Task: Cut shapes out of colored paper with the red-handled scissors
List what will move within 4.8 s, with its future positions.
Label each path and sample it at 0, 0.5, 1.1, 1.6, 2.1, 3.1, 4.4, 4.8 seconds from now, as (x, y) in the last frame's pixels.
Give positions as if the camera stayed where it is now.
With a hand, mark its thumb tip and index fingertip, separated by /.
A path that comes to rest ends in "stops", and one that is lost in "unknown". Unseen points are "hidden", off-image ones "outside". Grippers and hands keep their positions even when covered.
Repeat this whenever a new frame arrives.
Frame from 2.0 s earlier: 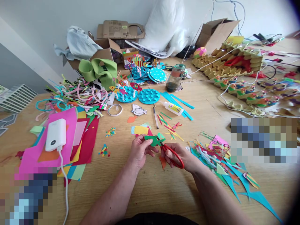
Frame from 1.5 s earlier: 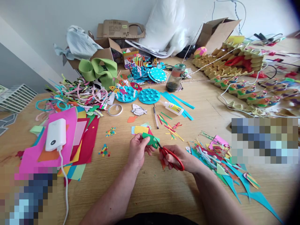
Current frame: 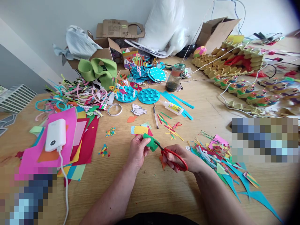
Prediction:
left hand: (151, 138)/(148, 140) (154, 139)/(151, 141) (156, 141)/(152, 144) stops

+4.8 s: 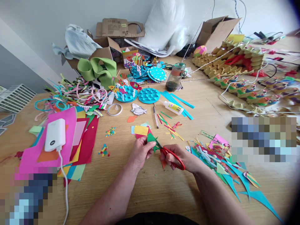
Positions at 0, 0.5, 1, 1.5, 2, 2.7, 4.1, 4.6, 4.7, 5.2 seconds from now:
green paper piece: (151, 140) (154, 143) (158, 145) (160, 144) (159, 144) (159, 145) (159, 148) stops
right hand: (166, 156)/(164, 162) (169, 156)/(163, 161) (172, 154)/(163, 160) (170, 155)/(163, 161) (168, 155)/(163, 161) (170, 156)/(164, 162) stops

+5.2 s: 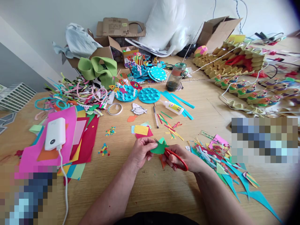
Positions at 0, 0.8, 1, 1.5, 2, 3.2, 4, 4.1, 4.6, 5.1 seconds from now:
green paper piece: (159, 148) (159, 145) (159, 145) (156, 142) (154, 142) stops
right hand: (170, 158)/(167, 164) (168, 156)/(166, 162) (167, 156)/(166, 162) (167, 156)/(165, 159) (165, 157)/(163, 159) (166, 156)/(162, 159) (166, 156)/(162, 159) (166, 155)/(162, 159) (167, 158)/(163, 160) (167, 159)/(164, 161)

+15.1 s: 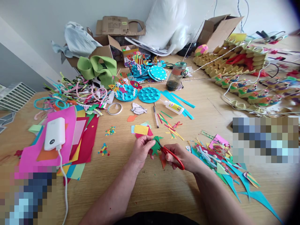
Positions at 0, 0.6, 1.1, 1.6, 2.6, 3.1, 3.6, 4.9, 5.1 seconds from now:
red-handled scissors: (168, 153) (169, 154) (169, 153) (169, 154) (169, 153) (169, 153) (180, 142) (178, 157) (176, 158)
green paper piece: (156, 144) (156, 144) (156, 145) (156, 146) (155, 145) (154, 142) (150, 139) (159, 157) (160, 158)
left hand: (157, 141)/(154, 142) (157, 141)/(154, 144) (157, 141)/(155, 143) (158, 142)/(155, 143) (157, 141)/(154, 141) (157, 141)/(153, 141) (154, 140)/(149, 138) (169, 162)/(162, 158) (170, 163)/(163, 160)
right hand: (165, 157)/(166, 161) (166, 158)/(166, 161) (165, 157)/(166, 160) (164, 158)/(167, 161) (164, 157)/(166, 160) (162, 157)/(168, 159) (170, 139)/(166, 144) (169, 157)/(171, 152) (168, 158)/(169, 154)

